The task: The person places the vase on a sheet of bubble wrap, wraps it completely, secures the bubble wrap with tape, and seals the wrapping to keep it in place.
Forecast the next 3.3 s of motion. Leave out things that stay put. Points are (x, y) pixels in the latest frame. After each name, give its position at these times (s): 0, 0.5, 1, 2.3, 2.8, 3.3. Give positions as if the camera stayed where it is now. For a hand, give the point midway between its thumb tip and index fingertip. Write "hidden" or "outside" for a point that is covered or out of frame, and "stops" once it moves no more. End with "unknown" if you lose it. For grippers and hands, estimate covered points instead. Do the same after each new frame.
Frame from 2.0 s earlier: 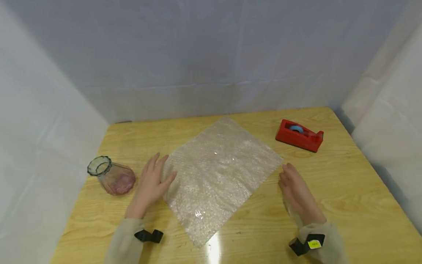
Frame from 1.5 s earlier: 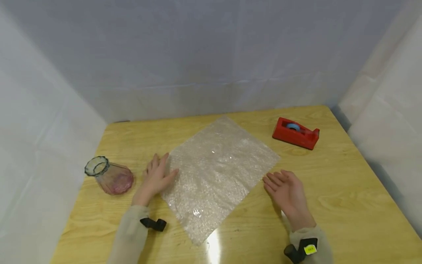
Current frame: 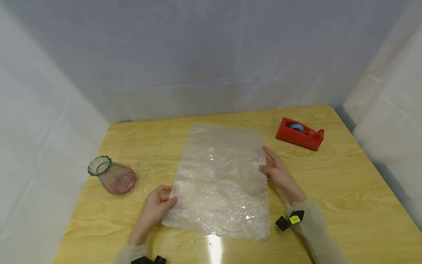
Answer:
clear bubble wrap sheet: (221, 180) (222, 174) (221, 169) stops
left hand: (172, 191) (176, 195) (176, 185) (99, 165) (107, 162) unknown
right hand: (254, 156) (250, 146) (249, 145) (254, 142) (254, 141) unknown

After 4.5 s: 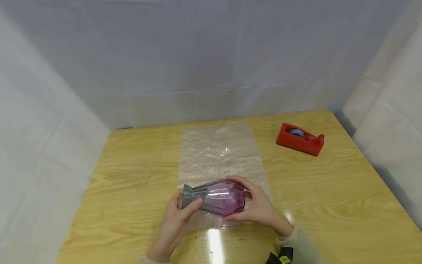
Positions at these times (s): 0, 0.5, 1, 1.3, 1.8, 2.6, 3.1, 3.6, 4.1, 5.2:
pink and blue glass vase: (214, 197) (222, 202) (221, 200) (221, 199) stops
left hand: (193, 195) (196, 208) (198, 196) (211, 208) (217, 222) (218, 218) (215, 217) (218, 213) (225, 201) (228, 196)
right hand: (221, 195) (227, 199) (226, 197) (227, 196) (227, 194) (226, 191) (227, 204) (226, 196) stops

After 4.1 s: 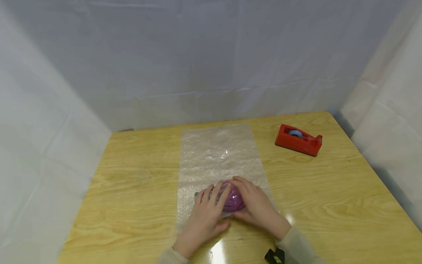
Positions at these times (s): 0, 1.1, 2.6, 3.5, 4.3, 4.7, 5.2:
clear bubble wrap sheet: (222, 175) (221, 175) (223, 173) (222, 169) (222, 167) (222, 164) (224, 164)
pink and blue glass vase: (222, 197) (222, 197) (223, 191) (222, 184) (223, 182) (224, 178) (223, 175)
left hand: (225, 202) (228, 196) (224, 187) (225, 178) (226, 183) (223, 183) (222, 177)
right hand: (223, 195) (224, 196) (225, 208) (225, 186) (227, 181) (227, 177) (226, 174)

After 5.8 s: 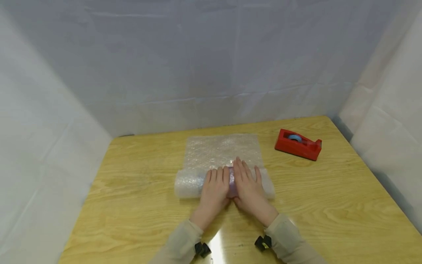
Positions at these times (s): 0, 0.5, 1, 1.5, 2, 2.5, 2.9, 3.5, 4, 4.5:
clear bubble wrap sheet: (224, 169) (225, 174) (223, 183) (225, 182) (226, 181) (226, 179) (226, 179) (226, 182) (225, 187) (225, 187)
pink and blue glass vase: (222, 182) (222, 188) (222, 196) (222, 196) (222, 195) (222, 191) (222, 189) (222, 195) (221, 200) (222, 199)
left hand: (221, 178) (222, 185) (223, 197) (222, 197) (223, 193) (224, 188) (222, 183) (224, 192) (222, 196) (224, 199)
right hand: (227, 179) (227, 185) (227, 193) (227, 193) (228, 192) (228, 189) (228, 187) (228, 190) (229, 191) (226, 194)

